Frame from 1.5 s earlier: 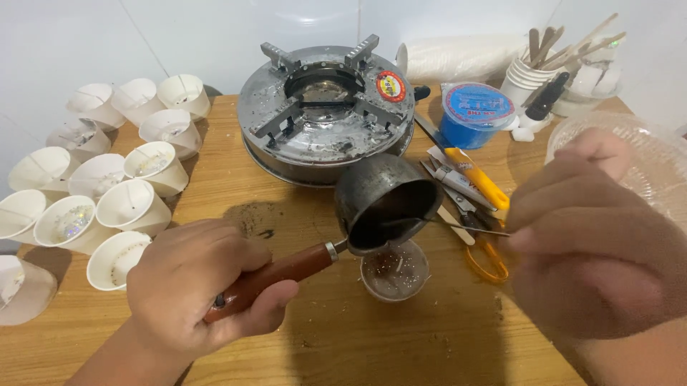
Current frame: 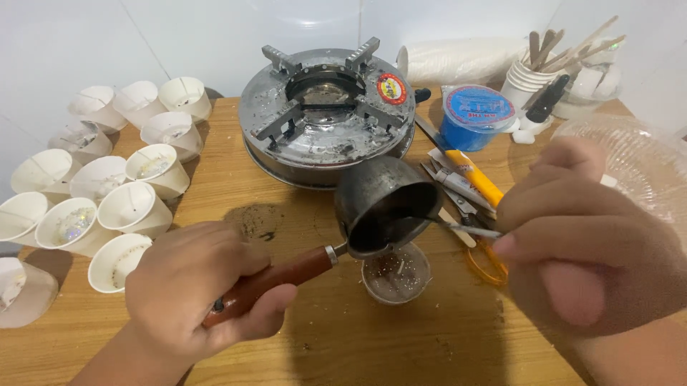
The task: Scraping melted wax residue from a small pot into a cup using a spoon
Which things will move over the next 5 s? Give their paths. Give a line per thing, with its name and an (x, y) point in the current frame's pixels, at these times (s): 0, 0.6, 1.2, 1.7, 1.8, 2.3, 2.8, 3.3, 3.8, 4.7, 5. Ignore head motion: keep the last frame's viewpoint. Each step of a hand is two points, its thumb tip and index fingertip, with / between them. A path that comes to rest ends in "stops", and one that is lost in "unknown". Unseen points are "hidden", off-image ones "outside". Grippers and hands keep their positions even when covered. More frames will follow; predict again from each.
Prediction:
small dark metal pot with wooden handle: (378, 210) (383, 216) (380, 211) (381, 213) (380, 213) (380, 212) (379, 212) (378, 211) (379, 211) (356, 175) (357, 178)
metal spoon: (451, 225) (455, 233) (460, 230) (459, 234) (457, 227) (451, 236) (448, 236) (456, 243) (461, 237) (441, 225) (440, 227)
left hand: (290, 289)/(256, 280) (295, 299)/(267, 279) (294, 295)/(265, 279) (294, 298)/(256, 288) (292, 297)/(264, 279) (295, 293)/(258, 287) (294, 289)/(252, 286) (292, 291)/(255, 282) (294, 289)/(244, 292) (259, 251)/(238, 256) (261, 253)/(239, 257)
right hand: (552, 271)/(507, 250) (617, 249)/(537, 238) (650, 247)/(551, 231) (635, 262)/(547, 242) (620, 258)/(543, 237) (625, 270)/(536, 243) (601, 277)/(522, 252) (560, 259)/(539, 263) (641, 272)/(543, 259) (547, 190)/(495, 206) (538, 197)/(484, 209)

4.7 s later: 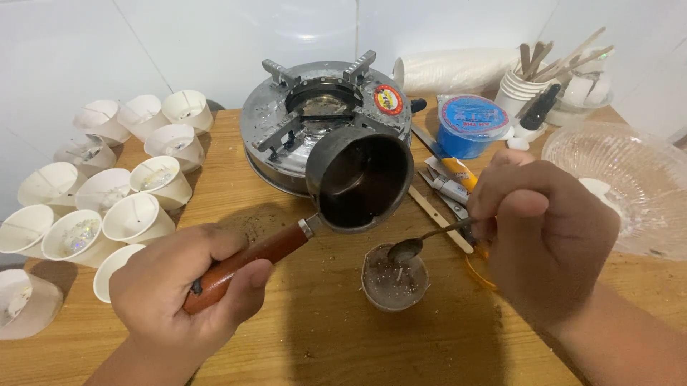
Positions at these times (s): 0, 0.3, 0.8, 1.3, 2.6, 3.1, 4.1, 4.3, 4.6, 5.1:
small dark metal pot with wooden handle: (353, 184) (355, 188) (358, 189) (356, 189) (359, 193) (360, 194) (365, 197) (361, 195) (358, 190) (355, 186)
metal spoon: (435, 233) (434, 235) (432, 236) (431, 235) (429, 236) (426, 237) (429, 242) (437, 241) (447, 228) (454, 206)
right hand: (531, 199)/(487, 214) (523, 206)/(476, 217) (515, 210)/(475, 223) (529, 204)/(482, 220) (522, 219)/(482, 229) (505, 223)/(469, 232) (525, 248)/(477, 249) (570, 258)/(499, 253) (609, 219)/(527, 218) (587, 139)/(535, 171)

